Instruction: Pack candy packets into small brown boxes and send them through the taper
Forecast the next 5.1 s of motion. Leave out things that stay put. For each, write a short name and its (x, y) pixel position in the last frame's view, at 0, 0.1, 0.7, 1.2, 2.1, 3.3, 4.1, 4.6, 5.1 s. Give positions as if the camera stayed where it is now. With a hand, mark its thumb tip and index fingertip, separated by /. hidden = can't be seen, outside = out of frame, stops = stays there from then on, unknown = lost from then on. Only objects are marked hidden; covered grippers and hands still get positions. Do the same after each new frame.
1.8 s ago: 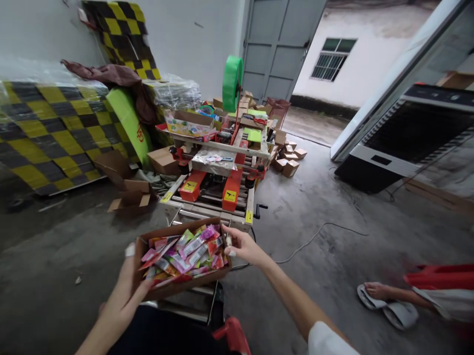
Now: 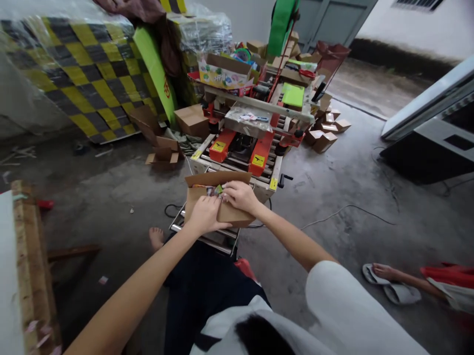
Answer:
small brown box of candy packets: (218, 199) (218, 199) (218, 207) (222, 202) (229, 160) (233, 151) hidden hidden hidden
small brown box of candy packets: hidden hidden hidden hidden hidden hidden hidden outside (186, 217)
left hand: (230, 224)/(220, 202) (229, 223)/(219, 204) (216, 225)/(216, 194) (219, 221)/(210, 192) (241, 168)/(222, 150) (233, 183)/(226, 170) outside unknown
right hand: (223, 191)/(220, 189) (223, 183)/(223, 167) (226, 211)/(225, 196) (227, 191)/(229, 174) (256, 236)/(254, 223) (252, 224)/(249, 214) (199, 285)/(190, 277) outside (229, 201)/(225, 217)

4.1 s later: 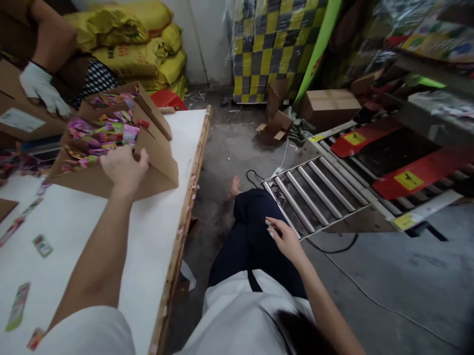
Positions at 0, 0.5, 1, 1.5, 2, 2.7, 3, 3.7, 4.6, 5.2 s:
small brown box of candy packets: (115, 163) (182, 188) (300, 175) (325, 182) (326, 186) (324, 186) (327, 186) (332, 185) (324, 182) (320, 182)
right hand: (271, 230)/(266, 219) (206, 201)/(192, 205) (342, 191)/(323, 202) (381, 205)/(382, 200) (336, 204)/(349, 193) (337, 211)/(352, 185) (338, 203)/(335, 183) (335, 195)/(329, 182) (353, 173)/(353, 168) (317, 172)/(316, 172)

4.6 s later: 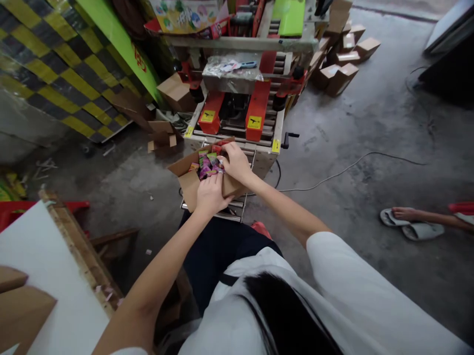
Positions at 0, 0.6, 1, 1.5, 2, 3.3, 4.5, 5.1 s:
small brown box of candy packets: (210, 177) (211, 177) (211, 177) (217, 182) (217, 181) (226, 127) hidden hidden
left hand: (232, 195)/(221, 174) (232, 196)/(222, 176) (233, 196)/(219, 177) (234, 197)/(222, 184) (213, 207)/(207, 168) (191, 216)/(186, 206) outside unknown
right hand: (219, 156)/(217, 151) (203, 170)/(205, 168) (204, 155)/(197, 153) (216, 181)/(208, 178) (214, 183)/(206, 176) (219, 160)/(220, 132) (88, 330)/(96, 328) unknown

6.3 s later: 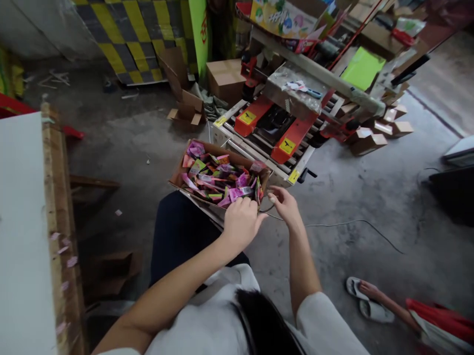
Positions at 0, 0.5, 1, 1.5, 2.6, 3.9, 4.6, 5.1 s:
small brown box of candy packets: (220, 177) (223, 178) (222, 184) (221, 182) (222, 180) (219, 183) (224, 188) (229, 175)
left hand: (266, 213)/(256, 212) (217, 170)/(200, 178) (216, 185)/(206, 158) (222, 198)/(219, 177) (229, 206)/(227, 191) (223, 180)/(222, 168) (219, 209)/(221, 165) (232, 201)/(221, 164)
right hand: (266, 194)/(265, 189) (255, 210)/(265, 181) (250, 201)/(251, 176) (255, 225)/(243, 184) (244, 199)/(245, 185) (224, 174)/(235, 148) (247, 175)/(239, 168) (262, 174)/(273, 155)

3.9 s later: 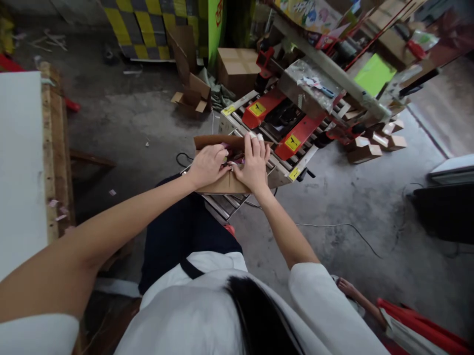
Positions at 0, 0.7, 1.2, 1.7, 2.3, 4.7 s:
small brown box of candy packets: (228, 166) (230, 172) (239, 162) (246, 166) (245, 165) hidden
left hand: (229, 166)/(229, 155) (222, 194)/(228, 151) (235, 188)/(228, 150) (236, 156)/(238, 144) (236, 161)/(241, 151) (266, 191)/(266, 183)
right hand: (232, 160)/(245, 135) (253, 165)/(245, 156) (269, 164)/(281, 147) (250, 166)/(264, 152) (212, 203)/(229, 168) (258, 172)/(257, 179)

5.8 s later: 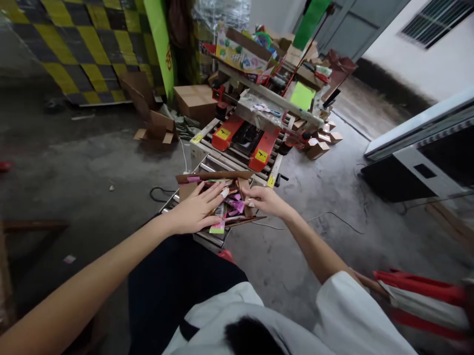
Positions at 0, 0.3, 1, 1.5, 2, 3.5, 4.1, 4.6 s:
small brown box of candy packets: (216, 200) (219, 197) (216, 192) (214, 190) (212, 188) (225, 191) stops
left hand: (220, 216)/(229, 190) (227, 218)/(231, 193) (222, 200)/(230, 184) (224, 215)/(226, 187) (225, 215)/(224, 189) (231, 198)/(221, 178) (226, 193)/(223, 175) (228, 192)/(226, 178)
right hand: (245, 200)/(240, 193) (233, 212)/(234, 200) (232, 199)/(231, 188) (231, 197)/(226, 182) (206, 171)/(201, 150) (232, 175)/(231, 160) (238, 176)/(242, 160) (234, 174)/(239, 159)

